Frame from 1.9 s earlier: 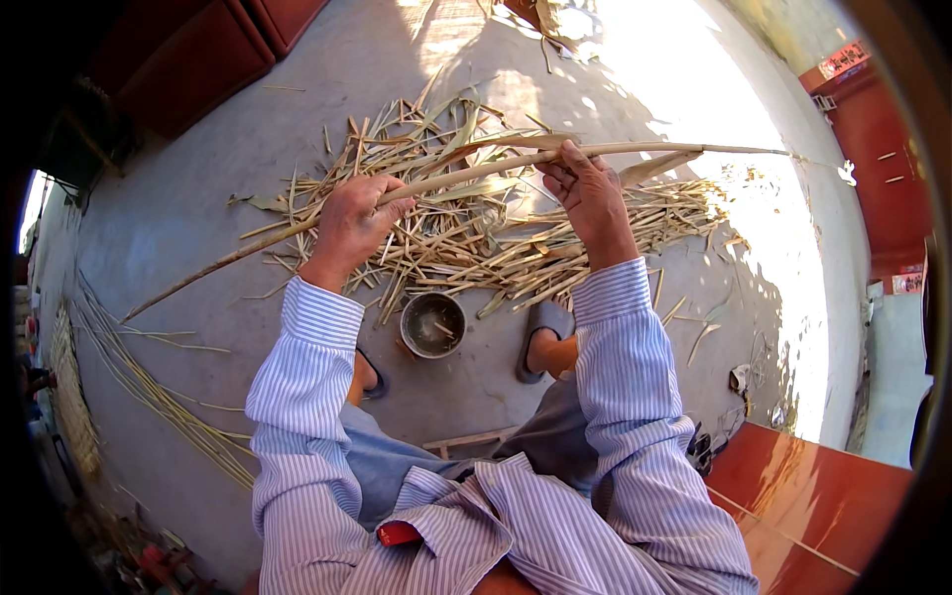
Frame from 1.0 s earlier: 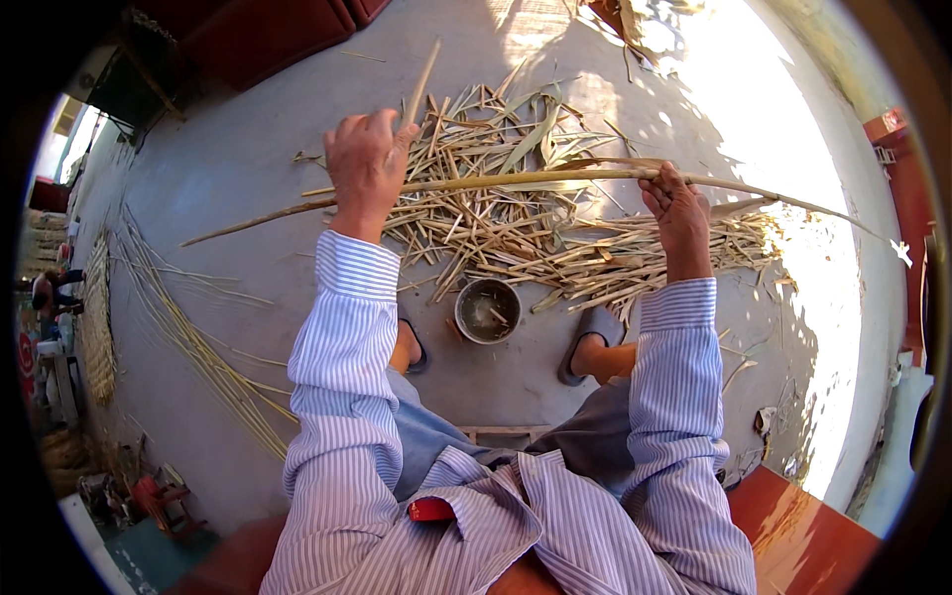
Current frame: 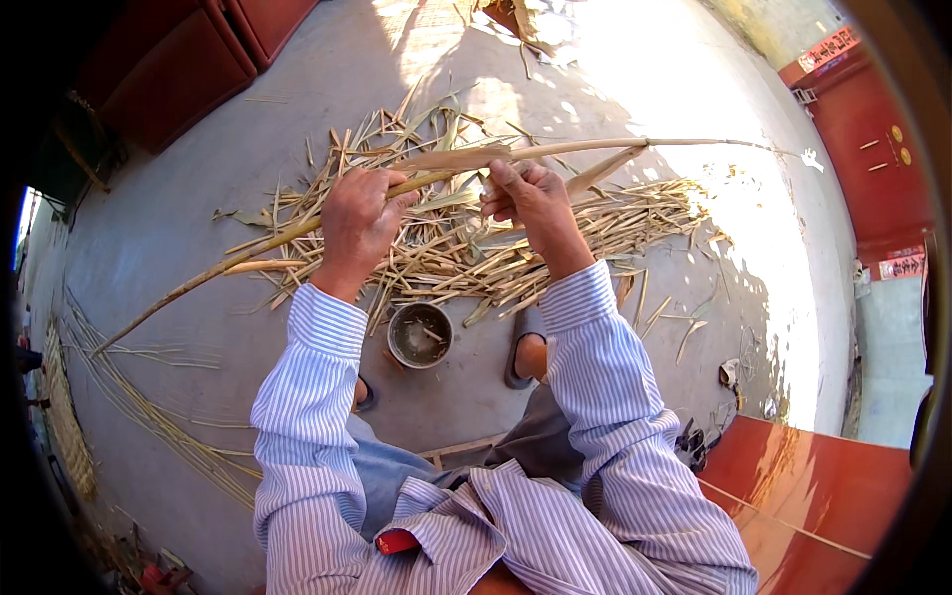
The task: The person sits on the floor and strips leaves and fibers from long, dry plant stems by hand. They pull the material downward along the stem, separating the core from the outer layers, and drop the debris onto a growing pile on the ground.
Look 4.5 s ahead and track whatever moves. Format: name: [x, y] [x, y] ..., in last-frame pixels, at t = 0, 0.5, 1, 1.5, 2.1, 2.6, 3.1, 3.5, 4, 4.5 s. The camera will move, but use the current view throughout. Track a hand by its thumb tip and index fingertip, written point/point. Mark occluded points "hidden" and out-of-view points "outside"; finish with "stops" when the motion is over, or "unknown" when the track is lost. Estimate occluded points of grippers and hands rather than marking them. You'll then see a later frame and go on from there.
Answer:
long dry reed stem: [461, 165] [424, 169] [381, 208] [393, 178] [470, 178] [470, 181] [475, 186] [482, 179] [473, 195] [490, 177]
left hand: [417, 199]/[398, 184] [357, 213]/[342, 207] [257, 259]/[251, 256] [307, 202]/[305, 193] [413, 215]/[402, 202] [420, 208]/[415, 202] [386, 213]/[373, 202] [390, 192]/[383, 190] [387, 206]/[369, 192] [401, 206]/[394, 191]
right hand: [501, 162]/[493, 183] [571, 145]/[562, 139] [655, 158]/[646, 154] [646, 154]/[638, 160] [539, 148]/[523, 157] [518, 164]/[507, 159] [566, 156]/[557, 151] [592, 155]/[582, 150] [599, 156]/[592, 161] [544, 157]/[533, 163]

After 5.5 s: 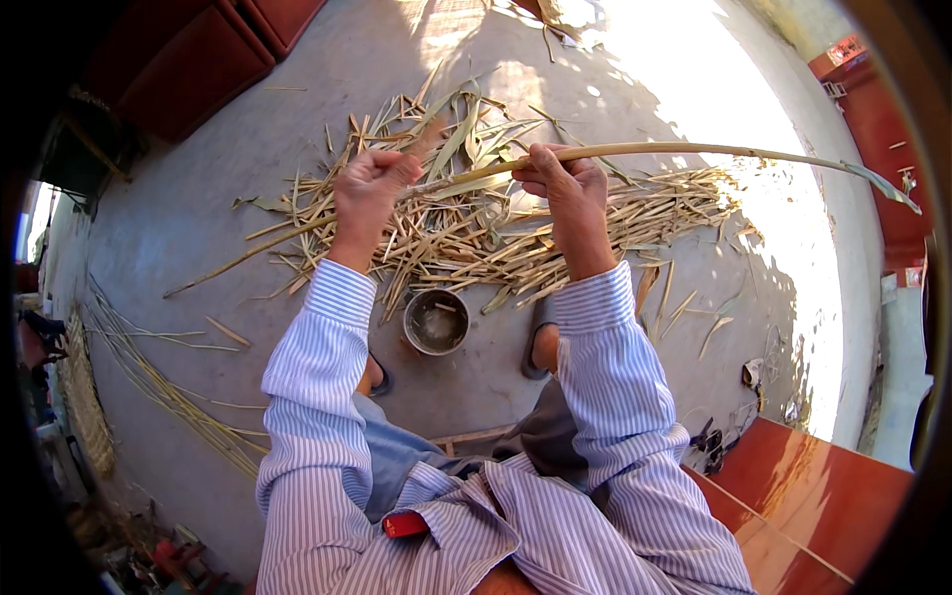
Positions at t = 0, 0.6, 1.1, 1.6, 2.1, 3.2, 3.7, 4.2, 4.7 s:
long dry reed stem: [506, 165] [490, 165] [497, 160] [495, 163] [487, 159] [500, 162] [510, 164] [484, 185] [477, 177]
left hand: [414, 161]/[405, 157] [413, 205]/[407, 190] [408, 180]/[398, 173] [360, 164]/[347, 161] [417, 190]/[411, 181] [445, 199]/[427, 179] [448, 186]/[440, 181] [320, 127]/[324, 133] [418, 204]/[411, 189]
right hand: [540, 145]/[534, 148] [560, 143]/[555, 137] [569, 142]/[562, 132] [587, 130]/[584, 139] [586, 125]/[583, 139] [561, 138]/[549, 141] [555, 147]/[547, 144] [587, 158]/[575, 153] [586, 147]/[575, 142]

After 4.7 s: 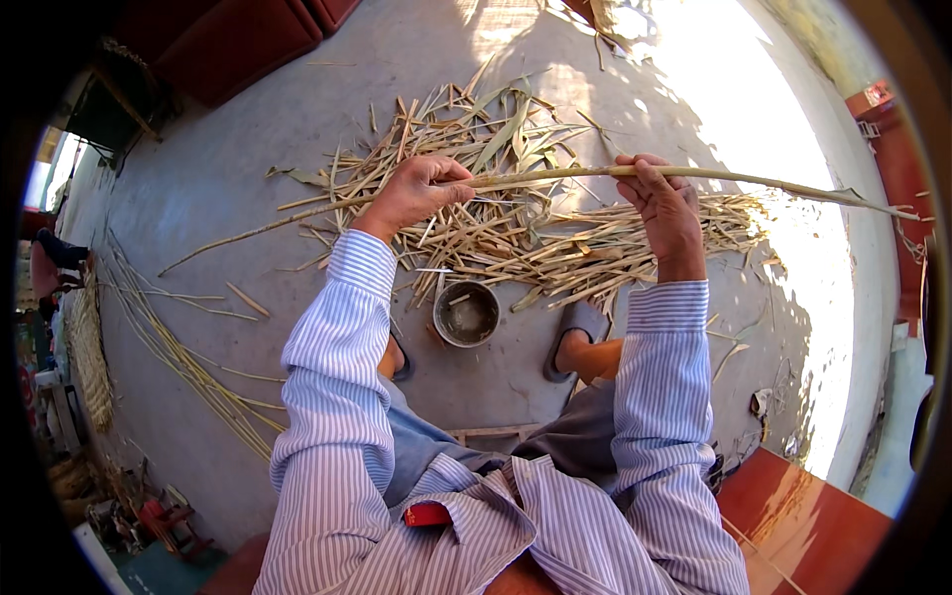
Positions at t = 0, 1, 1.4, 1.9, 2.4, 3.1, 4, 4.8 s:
long dry reed stem: [535, 176] [381, 192] [471, 163] [520, 156] [541, 167] [510, 174] [530, 182] [540, 170]
left hand: [473, 193]/[466, 178] [457, 186]/[452, 175] [388, 182]/[386, 174] [460, 172]/[448, 164] [526, 179]/[515, 166] [417, 148]/[398, 136] [387, 118]/[379, 119] [438, 182]/[425, 171]
right hand: [645, 161]/[634, 154] [663, 148]/[658, 151] [672, 150]/[666, 149] [596, 162]/[582, 147] [609, 156]/[588, 161] [613, 155]/[597, 168] [646, 161]/[633, 170] [665, 165]/[655, 166]

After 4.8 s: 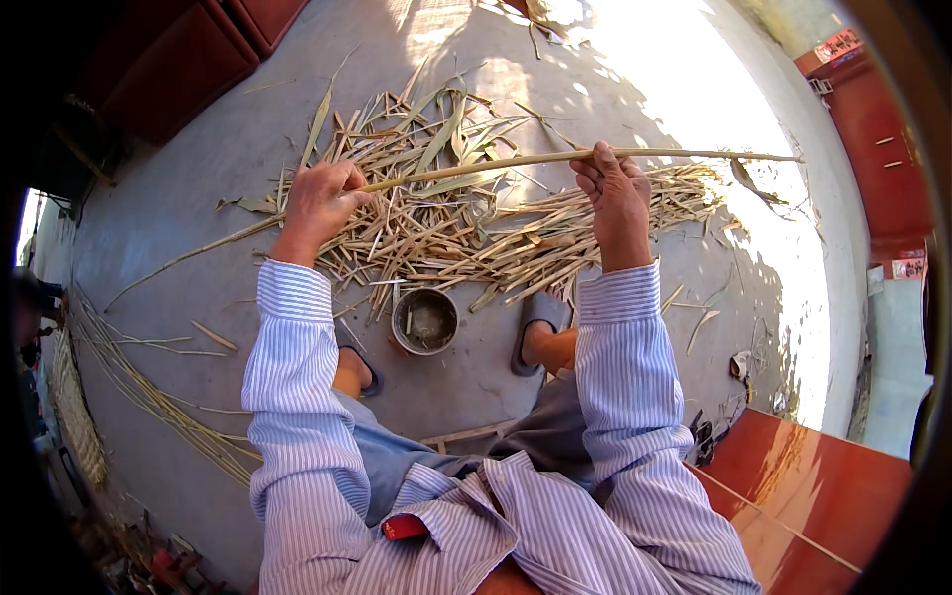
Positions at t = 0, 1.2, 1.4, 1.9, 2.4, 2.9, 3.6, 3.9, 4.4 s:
long dry reed stem: [469, 168] [459, 180] [453, 177] [402, 178] [394, 172] [468, 165] [449, 154] [444, 157] [439, 164]
left hand: [370, 196]/[356, 186] [287, 118]/[282, 121] [354, 153]/[332, 137] [392, 183]/[390, 178] [374, 183]/[372, 175] [451, 179]/[433, 163] [446, 167]/[433, 150] [445, 168]/[427, 158] [430, 175]/[416, 166]
right hand: [599, 144]/[589, 147] [585, 157]/[576, 159] [578, 153]/[570, 155] [595, 148]/[586, 142] [579, 138]/[572, 134] [507, 148]/[499, 154] [573, 139]/[553, 132] [567, 140]/[551, 136] [547, 139]/[532, 145]

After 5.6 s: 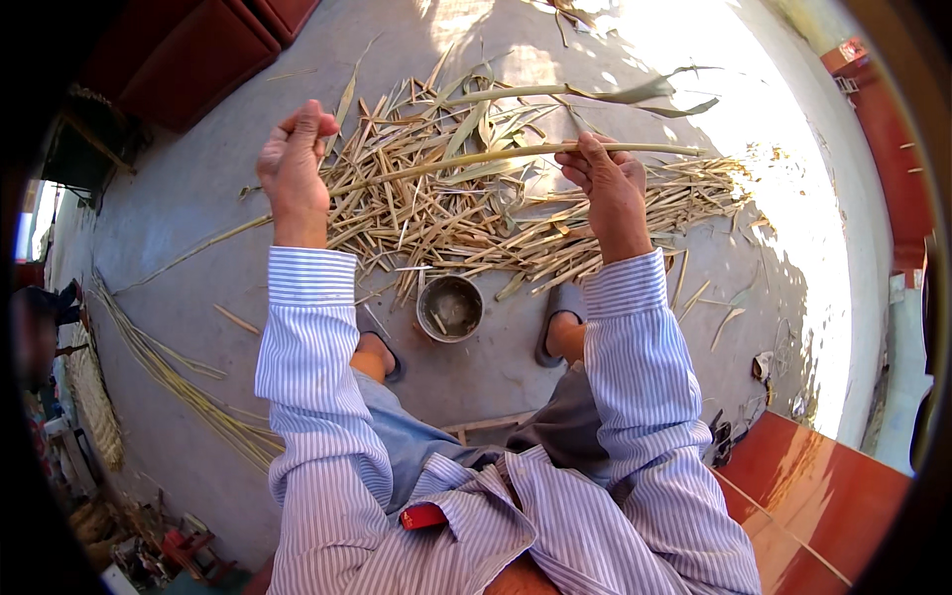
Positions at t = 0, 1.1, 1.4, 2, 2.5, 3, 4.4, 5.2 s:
long dry reed stem: [439, 165] [433, 155] [430, 170] [432, 166] [461, 158] [399, 178] [409, 169] [301, 200]
left hand: [314, 106]/[311, 112] [337, 118]/[333, 122] [400, 149]/[377, 134] [385, 134]/[383, 138] [464, 170]/[446, 160] [513, 166]/[502, 159] [430, 179]/[415, 174] [455, 166]/[435, 162]
right hand: [588, 132]/[576, 135] [610, 129]/[599, 142] [615, 133]/[606, 133] [606, 134]/[595, 128] [604, 127]/[586, 129] [599, 136]/[569, 137] [628, 129]/[612, 129] [499, 156]/[489, 143]

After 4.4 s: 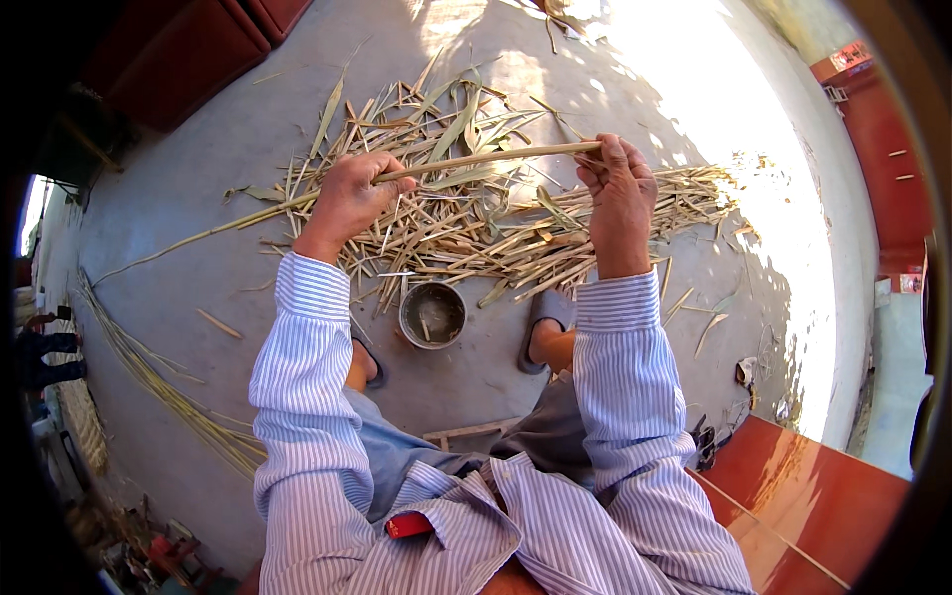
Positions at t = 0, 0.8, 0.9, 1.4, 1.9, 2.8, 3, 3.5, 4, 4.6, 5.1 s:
long dry reed stem: [394, 176] [286, 204] [296, 194] [371, 192] [377, 173] [397, 177] [401, 179] [405, 169] [358, 194] [368, 191] [262, 232]
left hand: [415, 186]/[401, 180] [441, 173]/[421, 169] [448, 170]/[428, 163] [431, 184]/[417, 180] [420, 167]/[407, 166] [421, 175]/[394, 182] [418, 178]/[394, 188] [400, 172]/[377, 188] [462, 181]/[451, 175] [377, 128]/[346, 114] [419, 201]/[402, 197]
right hand: [616, 138]/[599, 138] [485, 163]/[475, 150] [489, 162]/[479, 146] [466, 176]/[462, 163] [495, 156]/[486, 142] [502, 158]/[494, 149] [502, 161]/[494, 149] [484, 161]/[487, 149] [584, 133]/[545, 135] [559, 146]/[535, 142] [557, 147]/[542, 147]

